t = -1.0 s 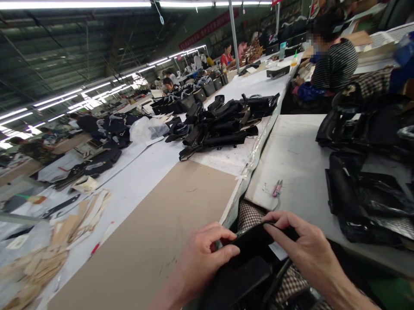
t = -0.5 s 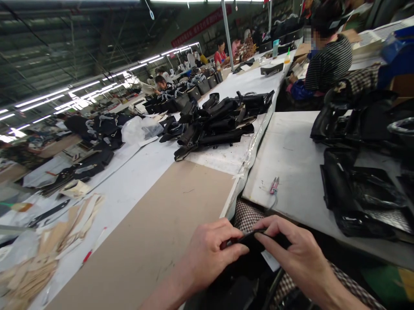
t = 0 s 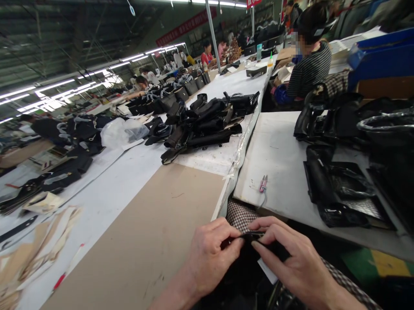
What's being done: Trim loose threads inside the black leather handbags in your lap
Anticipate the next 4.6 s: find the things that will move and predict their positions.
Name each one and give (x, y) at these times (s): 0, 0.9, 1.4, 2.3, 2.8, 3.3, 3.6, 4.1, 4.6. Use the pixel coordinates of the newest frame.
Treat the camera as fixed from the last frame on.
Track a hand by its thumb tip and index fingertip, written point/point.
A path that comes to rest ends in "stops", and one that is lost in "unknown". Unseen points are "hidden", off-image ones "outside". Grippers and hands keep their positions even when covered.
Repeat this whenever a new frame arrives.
black leather handbag: (249, 282) (253, 276) (255, 268) (256, 259) (263, 252) (265, 257) (268, 259) (269, 262) (266, 259)
left hand: (240, 239)/(246, 245) (251, 229)/(255, 236) (239, 208)/(239, 222) (265, 217)/(270, 213) (271, 210)/(271, 216) (283, 230)/(282, 223) (293, 232)/(281, 228) (292, 227)/(284, 227) (290, 226)/(281, 228)
right hand: (261, 242)/(266, 253) (261, 225)/(274, 228) (288, 276)/(294, 299) (285, 264)/(269, 235) (290, 254)/(273, 230) (290, 254)/(274, 230) (282, 259)/(276, 231) (289, 245)/(279, 248) (286, 235)/(271, 223)

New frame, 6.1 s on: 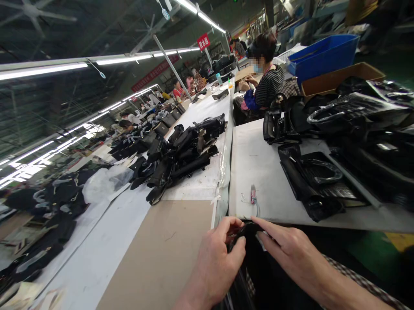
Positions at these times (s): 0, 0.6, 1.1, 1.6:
black leather handbag: (259, 280) (250, 302) (249, 302) (245, 302)
left hand: (245, 241)/(247, 232) (250, 257)/(246, 253) (247, 257)/(246, 255) (250, 259)/(244, 254)
right hand: (264, 234)/(249, 221) (256, 259)/(244, 246) (254, 251)/(246, 251) (253, 250)/(249, 249)

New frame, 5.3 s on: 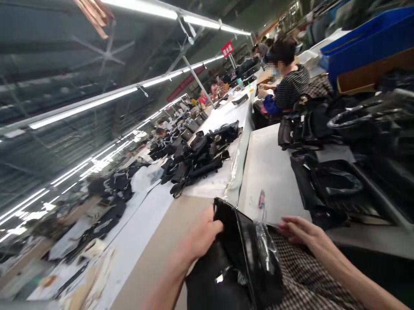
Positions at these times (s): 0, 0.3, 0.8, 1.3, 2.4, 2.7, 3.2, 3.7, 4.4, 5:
black leather handbag: (236, 265) (224, 254) (242, 288) outside outside outside (285, 305) (240, 302) outside outside
left hand: (222, 229)/(228, 222) (229, 221)/(235, 215) (249, 259)/(255, 253) (286, 307)/(270, 247) (274, 283)/(281, 286) (264, 272)/(266, 269) (261, 272)/(265, 266) (235, 270)/(238, 275) (239, 277)/(241, 275) (222, 284)/(218, 296)
right hand: (287, 222)/(278, 223) (245, 283)/(227, 263) outside (309, 303)/(277, 261) (311, 272)/(289, 251) (314, 278)/(287, 252) (276, 237)/(268, 242) (255, 240)/(257, 248) (249, 254)/(254, 264) (236, 251)/(239, 258)

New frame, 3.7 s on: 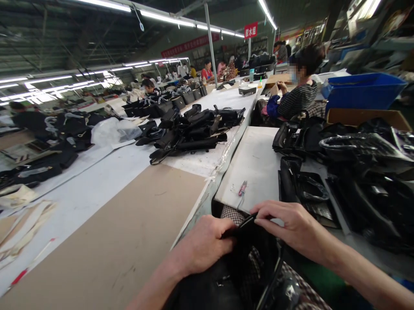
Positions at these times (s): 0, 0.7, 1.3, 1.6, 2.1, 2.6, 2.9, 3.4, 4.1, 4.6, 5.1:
black leather handbag: (236, 274) (234, 298) (212, 295) (210, 272) (222, 276) (223, 274) (227, 279) (244, 289) (269, 290) (272, 279) (270, 273)
left hand: (230, 243)/(234, 249) (239, 250)/(238, 249) (212, 255)/(205, 266) (212, 233)/(205, 242) (225, 221)/(225, 223) (219, 217)/(219, 223) (235, 234)/(249, 230) (272, 249)/(267, 249) (250, 237)/(252, 243) (253, 224)/(253, 230) (255, 221)/(254, 227)
right hand: (261, 219)/(261, 227) (252, 231)/(256, 240) (236, 227)/(237, 234) (226, 211)/(226, 215) (229, 217)/(234, 212) (238, 296)/(257, 238) (252, 291)/(252, 232) (270, 307)/(271, 249) (279, 266)/(272, 252) (282, 257)/(284, 262) (284, 251)/(288, 252)

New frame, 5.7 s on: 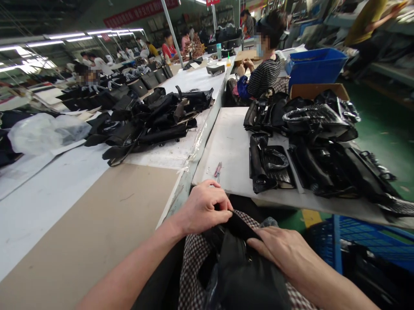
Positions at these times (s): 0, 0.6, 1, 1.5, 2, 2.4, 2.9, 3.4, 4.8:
black leather handbag: (246, 269) (237, 265) (231, 253) (229, 254) (231, 250) (232, 248) (236, 247) (235, 250) (232, 244)
left hand: (229, 210)/(222, 218) (226, 218)/(222, 227) (212, 227)/(205, 211) (209, 217)/(211, 217) (209, 213)/(211, 217) (213, 207)/(214, 211) (214, 206)/(216, 211) (213, 205)/(211, 211) (208, 202)/(211, 206)
right hand: (251, 239)/(252, 248) (231, 224)/(224, 216) (229, 219)/(224, 214) (230, 218)/(221, 209) (230, 216)/(222, 205) (232, 210)/(223, 207) (227, 204)/(222, 200) (224, 203)/(220, 209) (219, 209)/(219, 203)

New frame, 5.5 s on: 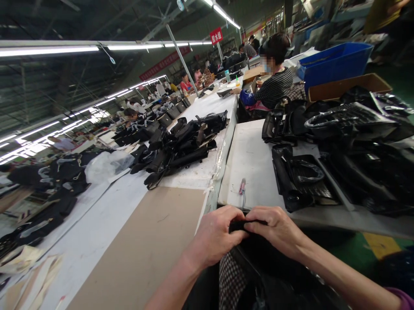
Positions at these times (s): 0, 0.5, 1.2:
left hand: (243, 234)/(247, 225) (250, 222)/(248, 228) (235, 223)/(242, 221)
right hand: (246, 224)/(246, 232) (251, 218)/(254, 230) (255, 223)/(247, 225)

